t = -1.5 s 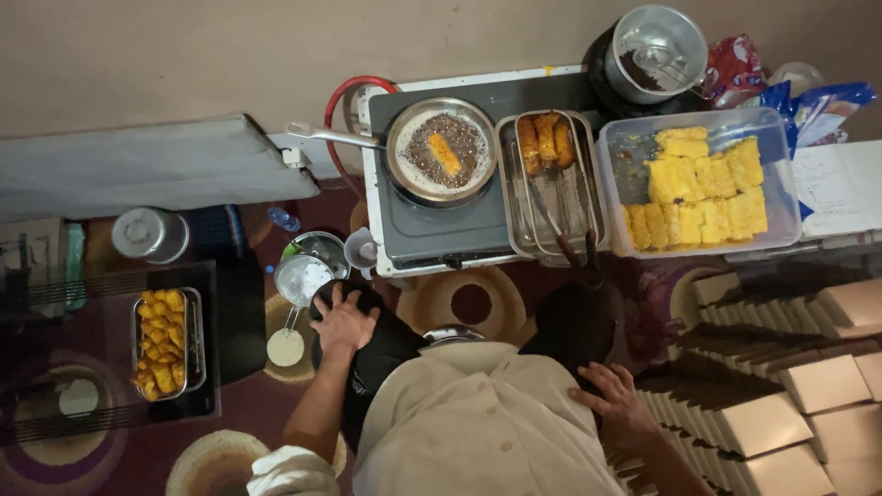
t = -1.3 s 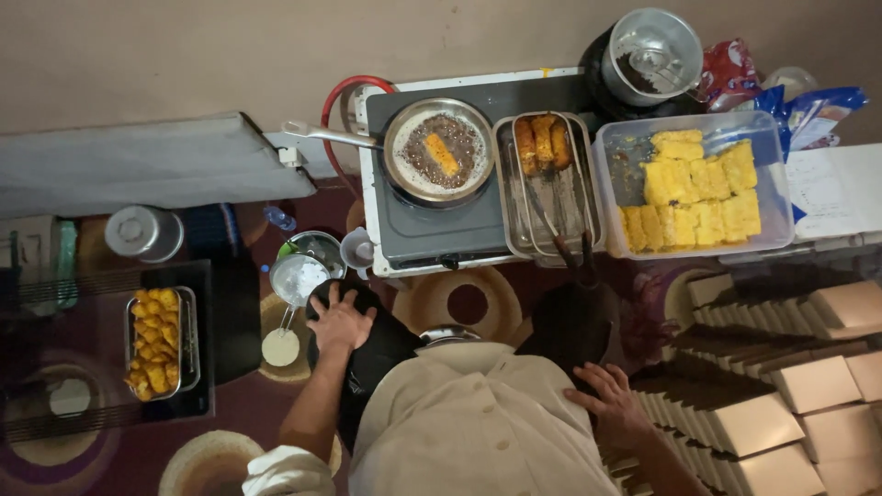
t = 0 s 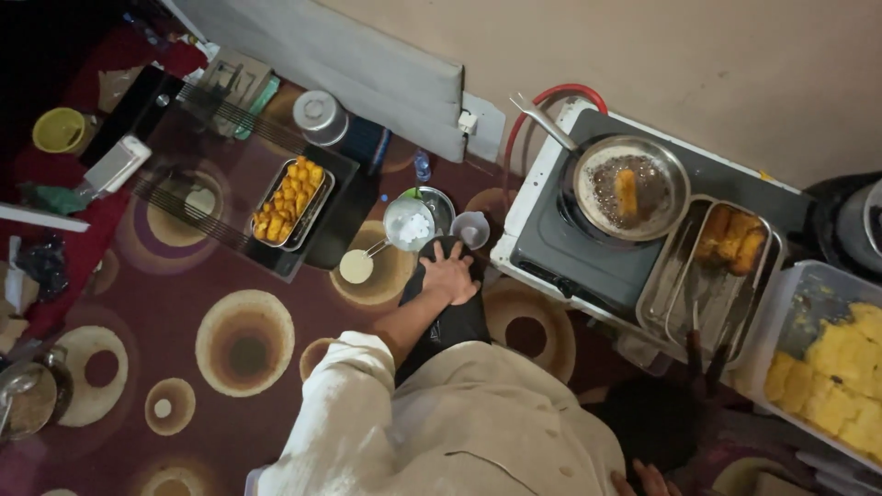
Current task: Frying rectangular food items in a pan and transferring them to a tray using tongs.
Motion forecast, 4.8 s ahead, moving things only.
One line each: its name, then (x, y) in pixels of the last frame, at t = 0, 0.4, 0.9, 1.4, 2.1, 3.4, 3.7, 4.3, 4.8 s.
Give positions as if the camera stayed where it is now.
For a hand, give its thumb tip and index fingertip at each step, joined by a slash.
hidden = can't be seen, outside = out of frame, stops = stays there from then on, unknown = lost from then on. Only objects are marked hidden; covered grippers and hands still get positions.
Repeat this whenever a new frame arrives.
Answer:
metal tongs with dark handles: (711, 321) (711, 321) (711, 321) (696, 320) (709, 304) (645, 215) (642, 211) (653, 207) (667, 204)
breaded rectangular roll: (627, 193) (627, 193) (627, 193) (627, 193) (627, 193) (629, 188) (624, 181) (640, 178) (633, 186)
left hand: (478, 282)/(468, 259) (474, 282)/(467, 257) (476, 282)/(467, 259) (440, 307)/(439, 287) (454, 385)/(416, 371) (451, 376)/(402, 361) (452, 374)/(403, 362) (452, 376)/(403, 362) (451, 374)/(397, 357)
right hand: (602, 495)/(615, 471) (612, 492)/(611, 471) outside/(611, 466) (672, 340)/(739, 335) (692, 332)/(747, 327) (649, 247)/(662, 238) (646, 242)/(650, 239) (657, 240)/(666, 250) (668, 236)/(677, 240)

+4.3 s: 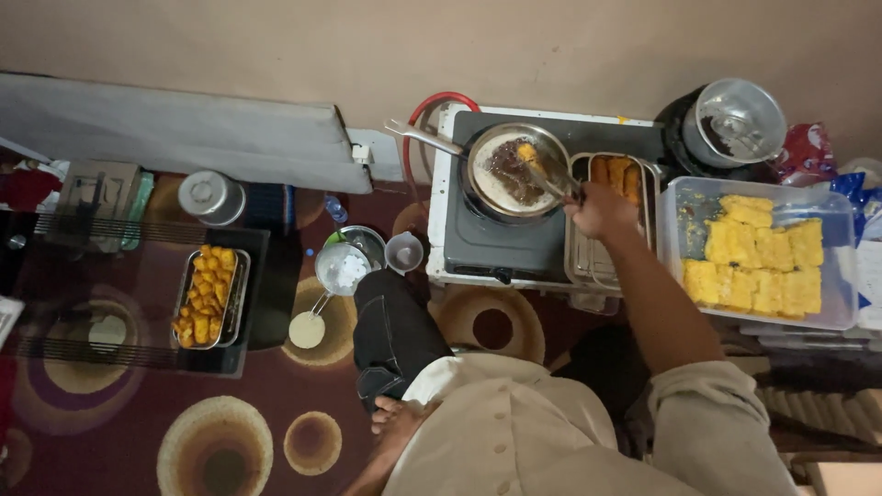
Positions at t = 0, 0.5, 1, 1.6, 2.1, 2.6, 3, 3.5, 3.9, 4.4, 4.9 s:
metal tongs with dark handles: (550, 176) (560, 169) (553, 177) (634, 186) (643, 235) (630, 250) (624, 252) (624, 252) (624, 252) (627, 229) (547, 185)
left hand: (440, 397)/(390, 405) (439, 396)/(381, 403) (440, 394)/(371, 397) (434, 395)/(379, 405) (422, 401)/(364, 403) (423, 400)/(358, 405) (422, 402)/(362, 405) (429, 399)/(370, 404) (431, 400)/(369, 405) (435, 397)/(376, 403) (439, 393)/(370, 398)
right hand: (564, 203)/(575, 209) (572, 196)/(580, 196) (577, 207)/(583, 211) (633, 219)/(647, 210) (645, 268)/(673, 261) (629, 280)/(666, 269) (616, 281)/(652, 268) (613, 279)/(647, 271) (615, 284)/(654, 266) (625, 265)/(648, 249) (560, 210)/(573, 200)

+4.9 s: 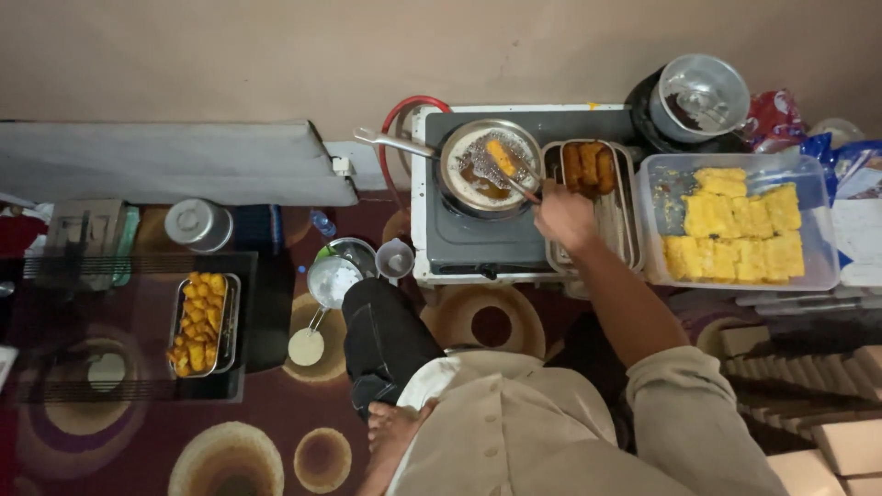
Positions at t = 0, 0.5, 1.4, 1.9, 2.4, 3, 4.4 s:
metal tongs with dark handles: (521, 180) (521, 172) (528, 165) (520, 168) (523, 169) (513, 173) (601, 239)
right hand: (536, 203)/(548, 192) (541, 200)/(541, 191) (544, 190)/(551, 192) (543, 192)/(553, 179) (547, 192)/(543, 186) (538, 196)/(541, 194) (598, 272)/(627, 259)

